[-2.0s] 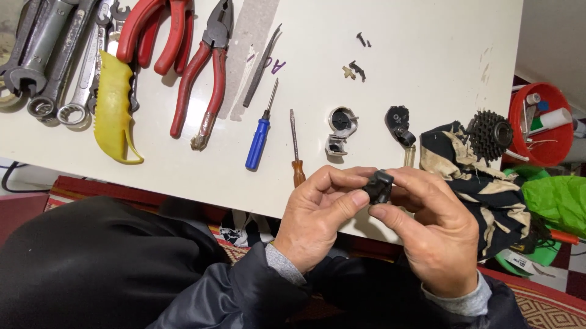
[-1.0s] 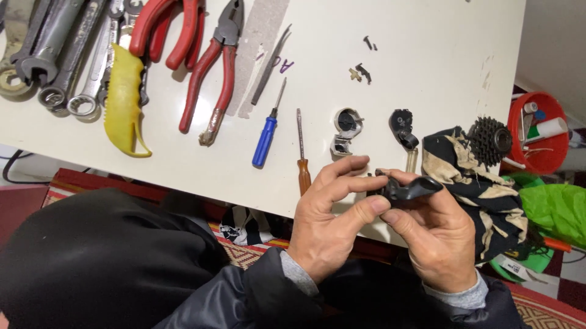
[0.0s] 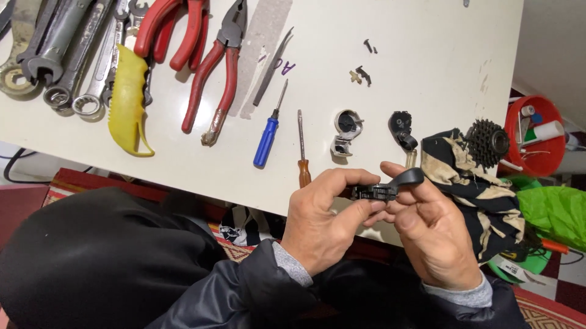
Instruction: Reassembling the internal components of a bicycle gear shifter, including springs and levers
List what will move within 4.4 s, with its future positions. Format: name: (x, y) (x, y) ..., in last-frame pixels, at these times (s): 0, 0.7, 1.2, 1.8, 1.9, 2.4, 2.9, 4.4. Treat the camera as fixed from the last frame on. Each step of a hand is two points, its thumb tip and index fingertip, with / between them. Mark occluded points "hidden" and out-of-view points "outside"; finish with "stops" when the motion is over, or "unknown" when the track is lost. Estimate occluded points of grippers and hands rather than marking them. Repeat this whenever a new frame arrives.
black gear shifter housing: (364, 193) (378, 202) (378, 203) (365, 198) (365, 200) (354, 194) (354, 190) (356, 196)
black shifter lever with ratchet ring: (401, 182) (405, 189) (413, 195) (397, 204) (398, 205) (390, 200) (390, 199) (388, 206)
left hand: (376, 201)/(372, 180) (364, 209)/(387, 191) (389, 232)/(397, 192) (372, 204)/(372, 179) (374, 207)/(375, 178) (372, 203)/(372, 176) (373, 200)/(372, 173) (372, 209)/(372, 185)
right hand: (401, 210)/(386, 163) (438, 180)/(394, 173) (390, 208)/(404, 180) (382, 215)/(385, 183) (387, 215)/(386, 185) (374, 213)/(395, 191) (382, 210)/(396, 191) (382, 215)/(393, 202)

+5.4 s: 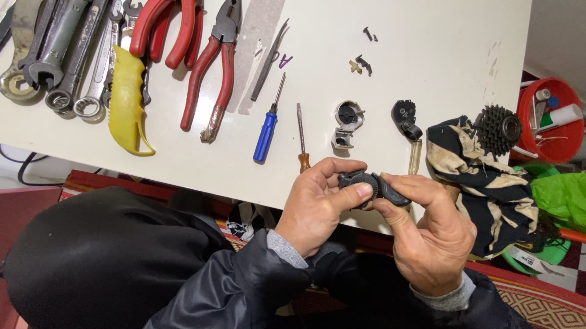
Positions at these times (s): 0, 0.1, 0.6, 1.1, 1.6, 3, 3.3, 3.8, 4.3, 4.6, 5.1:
black gear shifter housing: (353, 183) (354, 185) (356, 187) (356, 185) (356, 194) (369, 181) (367, 182) (374, 176) (374, 178) (377, 180) (378, 185)
black shifter lever with ratchet ring: (386, 191) (388, 193) (389, 196) (391, 194) (388, 200) (401, 191) (395, 191) (391, 188) (389, 189) (394, 190) (395, 192)
left hand: (369, 190)/(367, 169) (370, 193)/(369, 174) (371, 199)/(369, 178) (373, 196)/(370, 173) (373, 206)/(374, 185) (381, 191)/(365, 166) (370, 199)/(376, 155) (365, 185)/(370, 139) (366, 181)/(380, 152) (367, 177)/(386, 157) (368, 175)/(377, 166)
right hand: (376, 197)/(390, 183) (381, 199)/(391, 186) (379, 201)/(392, 188) (384, 208)/(398, 190) (382, 211)/(391, 195) (389, 202)/(397, 173) (384, 201)/(390, 180) (393, 203)/(401, 176) (404, 200)/(402, 176) (408, 195)/(406, 180) (411, 197)/(407, 181)

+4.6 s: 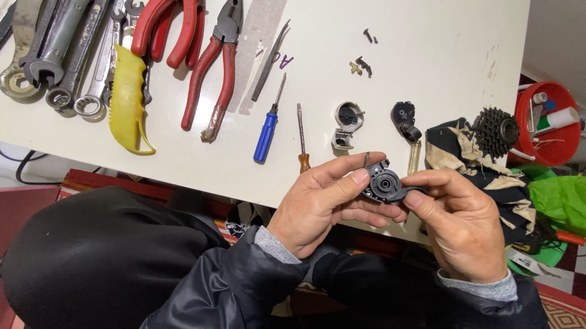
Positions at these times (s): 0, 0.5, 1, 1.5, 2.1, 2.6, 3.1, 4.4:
black gear shifter housing: (377, 179) (378, 184) (377, 184) (376, 185) (376, 182) (376, 181) (374, 184) (374, 199)
black shifter lever with ratchet ring: (394, 189) (394, 191) (393, 191) (403, 181) (420, 170) (409, 167) (407, 168) (389, 207)
left hand: (367, 176)/(386, 157) (368, 174)/(377, 165) (367, 177)/(375, 167) (366, 176)/(369, 167) (366, 172)/(371, 163) (366, 169)/(368, 165) (364, 165)/(371, 168) (379, 178)/(379, 180)
right hand: (408, 194)/(405, 180) (411, 196)/(406, 180) (410, 196)/(407, 181) (422, 193)/(418, 178) (443, 178)/(432, 166) (442, 171)/(423, 172) (435, 173)/(417, 176) (407, 201)/(400, 189)

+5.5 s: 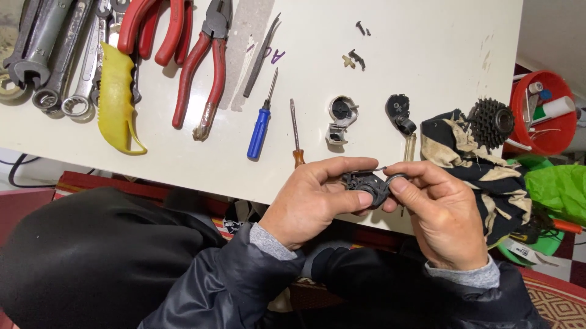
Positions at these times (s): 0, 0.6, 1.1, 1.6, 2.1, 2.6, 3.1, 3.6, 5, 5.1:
black gear shifter housing: (362, 185) (362, 177) (357, 176) (351, 168) (349, 166) (359, 171) (367, 180) (367, 170) stops
black shifter lever with ratchet ring: (384, 188) (388, 176) (383, 178) (377, 178) (373, 185) (380, 186) (384, 190) (388, 178) (389, 187) (389, 188)
left hand: (370, 197)/(378, 165) (374, 193)/(376, 160) (368, 188)/(369, 163) (360, 178)/(358, 155) (358, 173)/(355, 149) (364, 179)/(367, 154) (369, 184)/(378, 162) (371, 189)/(375, 151) (368, 179)/(370, 169) (367, 178)/(369, 167)
right hand: (395, 183)/(388, 169) (386, 192)/(393, 154) (379, 190)/(388, 165) (366, 188)/(382, 168) (357, 192)/(381, 187) (383, 193)/(380, 162) (396, 182)/(387, 173) (401, 175)/(387, 157) (398, 188)/(380, 172) (399, 187)/(376, 172)

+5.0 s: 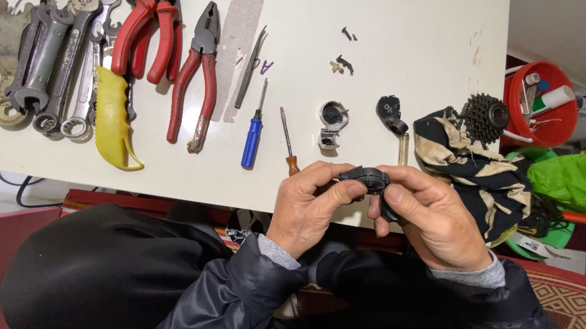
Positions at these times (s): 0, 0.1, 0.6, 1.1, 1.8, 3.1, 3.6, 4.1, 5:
black gear shifter housing: (359, 177) (359, 178) (356, 184) (359, 190) (362, 179) (358, 172) (360, 171) (361, 174) (354, 177)
black shifter lever with ratchet ring: (382, 190) (382, 191) (385, 198) (389, 206) (383, 197) (376, 189) (375, 190) (373, 191) (376, 198)
left hand: (359, 183)/(361, 173) (358, 183)/(361, 171) (364, 190)/(367, 181) (366, 195)/(370, 189) (359, 183)/(364, 172) (358, 191)/(356, 153) (349, 176)/(351, 157) (352, 181)/(355, 157) (351, 181)/(353, 156)
right hand: (390, 191)/(372, 175) (391, 189)/(369, 176) (392, 192)/(371, 185) (391, 194)/(368, 190) (392, 184)/(368, 181) (366, 201)/(372, 171) (368, 196)/(378, 171) (364, 201)/(377, 166) (368, 208)/(380, 181)

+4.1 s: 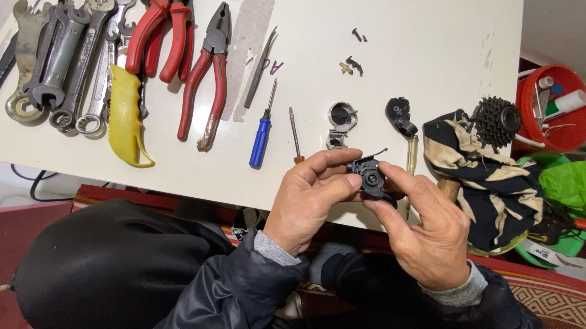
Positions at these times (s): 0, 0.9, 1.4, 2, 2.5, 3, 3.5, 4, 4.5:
black gear shifter housing: (367, 173) (360, 175) (366, 181) (368, 201) (370, 201) (367, 193) (365, 190) (362, 187) (370, 184)
black shifter lever with ratchet ring: (379, 190) (382, 197) (379, 195) (387, 205) (388, 202) (388, 190) stops
left hand: (358, 179)/(362, 156) (357, 179)/(360, 155) (354, 177)/(363, 160) (361, 191)/(376, 180) (372, 209)/(378, 180) (366, 192)/(375, 172) (366, 192)/(377, 168) (370, 200)/(377, 167) (374, 199)/(372, 170)
right hand: (369, 199)/(383, 165) (373, 207)/(387, 180) (389, 196)/(391, 181) (391, 208)/(390, 192) (395, 198)/(389, 180) (384, 210)/(387, 169) (384, 202)/(387, 169) (382, 201)/(387, 171) (383, 199)/(383, 174)

